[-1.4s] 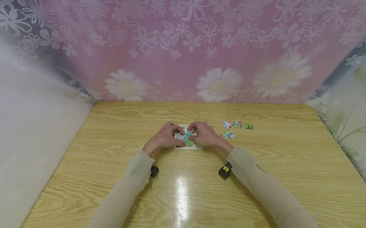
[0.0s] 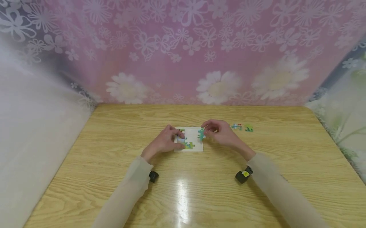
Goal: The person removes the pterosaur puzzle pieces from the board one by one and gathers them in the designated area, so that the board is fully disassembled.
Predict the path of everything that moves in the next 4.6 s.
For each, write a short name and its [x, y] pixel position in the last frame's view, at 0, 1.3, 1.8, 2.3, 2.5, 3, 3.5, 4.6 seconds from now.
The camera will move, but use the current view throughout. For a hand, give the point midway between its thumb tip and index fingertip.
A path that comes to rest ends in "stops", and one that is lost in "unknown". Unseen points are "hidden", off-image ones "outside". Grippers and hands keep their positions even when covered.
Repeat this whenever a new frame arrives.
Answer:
teal pterosaur body puzzle piece: [201, 134] [235, 137] [242, 138] stops
right hand: [206, 130] [241, 132] [246, 134] [244, 133] [244, 132] [242, 132] [226, 134] [201, 141]

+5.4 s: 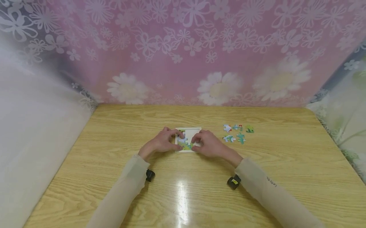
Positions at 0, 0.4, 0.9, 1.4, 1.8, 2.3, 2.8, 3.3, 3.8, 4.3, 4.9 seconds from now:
green and teal edge puzzle piece: [189, 146] [188, 146] [189, 146] [190, 145] [196, 144] [211, 142] [223, 140] [235, 139] [247, 140] [252, 141] [254, 140]
right hand: [196, 147] [196, 147] [196, 146] [198, 144] [204, 141] [218, 139] [230, 138] [242, 137] [254, 138] [259, 138] [260, 137]

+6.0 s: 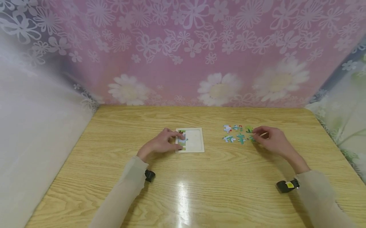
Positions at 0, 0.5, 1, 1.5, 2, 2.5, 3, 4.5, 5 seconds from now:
left hand: [187, 143] [185, 135] stops
right hand: [255, 135] [241, 134] [223, 133] [206, 134] [193, 133] [189, 135] [189, 136] [190, 130] [197, 130]

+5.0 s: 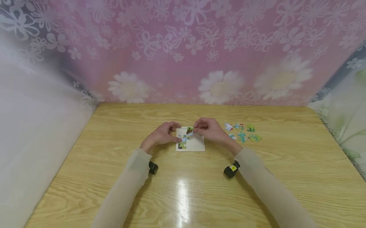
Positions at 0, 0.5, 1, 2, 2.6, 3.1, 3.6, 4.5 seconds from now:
brown, green and blue corner puzzle piece: [190, 132] [207, 135] [222, 142] [232, 148] stops
right hand: [197, 129] [214, 132] [229, 139] [238, 145] [237, 143] [219, 137] [201, 136] [189, 137]

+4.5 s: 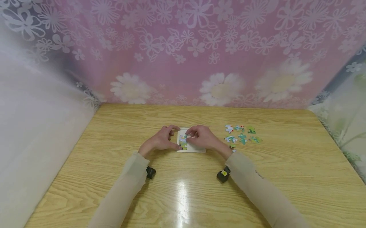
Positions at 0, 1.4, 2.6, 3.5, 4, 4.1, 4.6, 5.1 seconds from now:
light blue edge puzzle piece: [184, 139] [189, 136] [238, 145] [247, 150] stops
right hand: [190, 137] [195, 133] [244, 143] [251, 148] [252, 147] [252, 146] [240, 142] [222, 142]

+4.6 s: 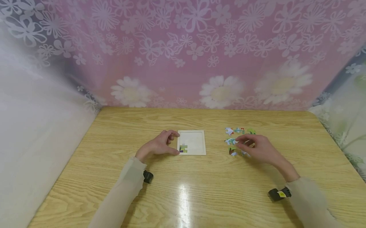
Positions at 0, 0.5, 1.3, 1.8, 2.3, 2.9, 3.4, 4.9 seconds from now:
green and dark corner puzzle piece: [184, 149] [184, 149] [184, 149] [184, 149] [183, 148] [188, 146] [202, 143] [249, 145]
right hand: [240, 144] [222, 144] [195, 145] [190, 147] [190, 146] [195, 143] [209, 140] [256, 145]

